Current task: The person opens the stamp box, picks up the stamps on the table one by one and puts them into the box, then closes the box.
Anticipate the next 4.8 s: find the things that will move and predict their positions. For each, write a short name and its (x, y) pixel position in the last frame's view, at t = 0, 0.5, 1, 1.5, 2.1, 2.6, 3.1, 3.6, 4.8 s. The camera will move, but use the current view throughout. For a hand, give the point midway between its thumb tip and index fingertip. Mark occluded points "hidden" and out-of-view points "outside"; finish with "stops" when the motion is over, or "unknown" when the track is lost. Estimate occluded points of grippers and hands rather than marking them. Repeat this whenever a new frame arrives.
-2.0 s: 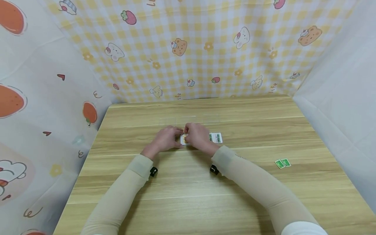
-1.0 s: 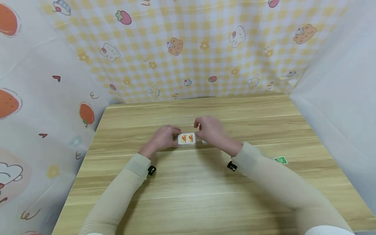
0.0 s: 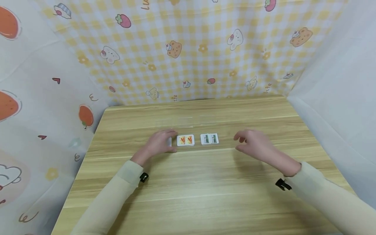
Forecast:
green postage stamp: (274, 162) (274, 162) (274, 162) (275, 162) (275, 162) (275, 162) (275, 164) (272, 162) (246, 151)
left hand: (175, 143) (163, 145) (156, 145) (155, 145) unknown
right hand: (235, 145) (261, 151) (273, 163) (271, 165) (273, 166) (273, 166) (274, 164) (272, 161) (245, 152)

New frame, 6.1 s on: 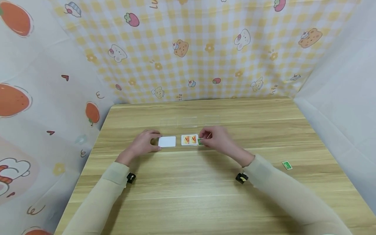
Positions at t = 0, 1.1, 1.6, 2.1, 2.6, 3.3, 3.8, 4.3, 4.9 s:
green postage stamp: (201, 142) (171, 139) stops
right hand: (198, 141) (168, 139) (168, 139) (168, 138) (172, 133) (185, 138) (202, 141) (228, 147) (262, 148)

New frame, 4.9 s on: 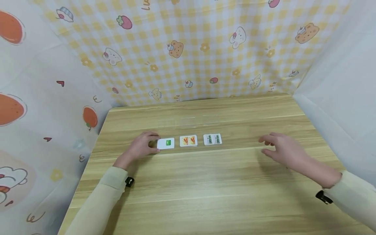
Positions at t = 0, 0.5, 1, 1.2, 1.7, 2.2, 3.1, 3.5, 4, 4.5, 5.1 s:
green postage stamp: (287, 164) (287, 164) (288, 162) (288, 162) (286, 162) (283, 162) (266, 155) (253, 151) (230, 148) (203, 142) (173, 138)
right hand: (260, 147) (285, 158) (286, 165) (285, 165) (284, 166) (281, 164) (265, 155) (252, 151) (228, 149) (202, 142) (171, 138)

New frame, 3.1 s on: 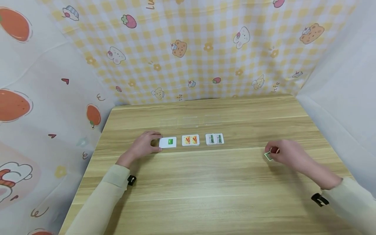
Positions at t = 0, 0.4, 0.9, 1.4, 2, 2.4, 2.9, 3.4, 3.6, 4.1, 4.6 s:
green postage stamp: (269, 156) (255, 152) (233, 148) (206, 142) (176, 137) (167, 137) (164, 139) stops
right hand: (267, 155) (254, 152) (231, 149) (204, 141) (173, 137) (164, 137) (161, 137) (162, 138) (162, 138) (163, 138) (162, 127)

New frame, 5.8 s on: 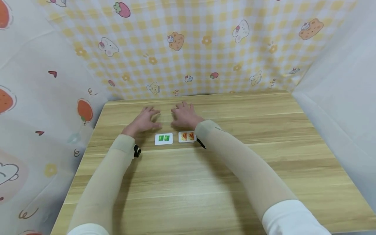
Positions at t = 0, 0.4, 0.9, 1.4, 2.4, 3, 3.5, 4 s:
clear plastic box lid: (165, 119) (165, 119) (165, 120) (165, 120) (164, 128) (164, 136) (163, 139) (163, 139)
left hand: (158, 118) (157, 120) (157, 121) (156, 120) (156, 129) (155, 136) (156, 140) (156, 141)
right hand: (168, 118) (168, 120) (168, 122) (169, 120) (169, 129) (169, 138) stops

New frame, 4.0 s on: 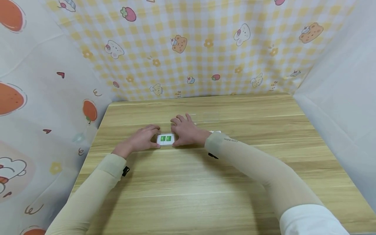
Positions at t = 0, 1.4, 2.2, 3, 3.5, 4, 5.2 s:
left hand: (158, 140) (158, 141) (167, 125) (180, 115) (183, 117) (183, 119) (181, 125)
right hand: (171, 140) (170, 141) (176, 129) (191, 117) (193, 117) (192, 119) (192, 125)

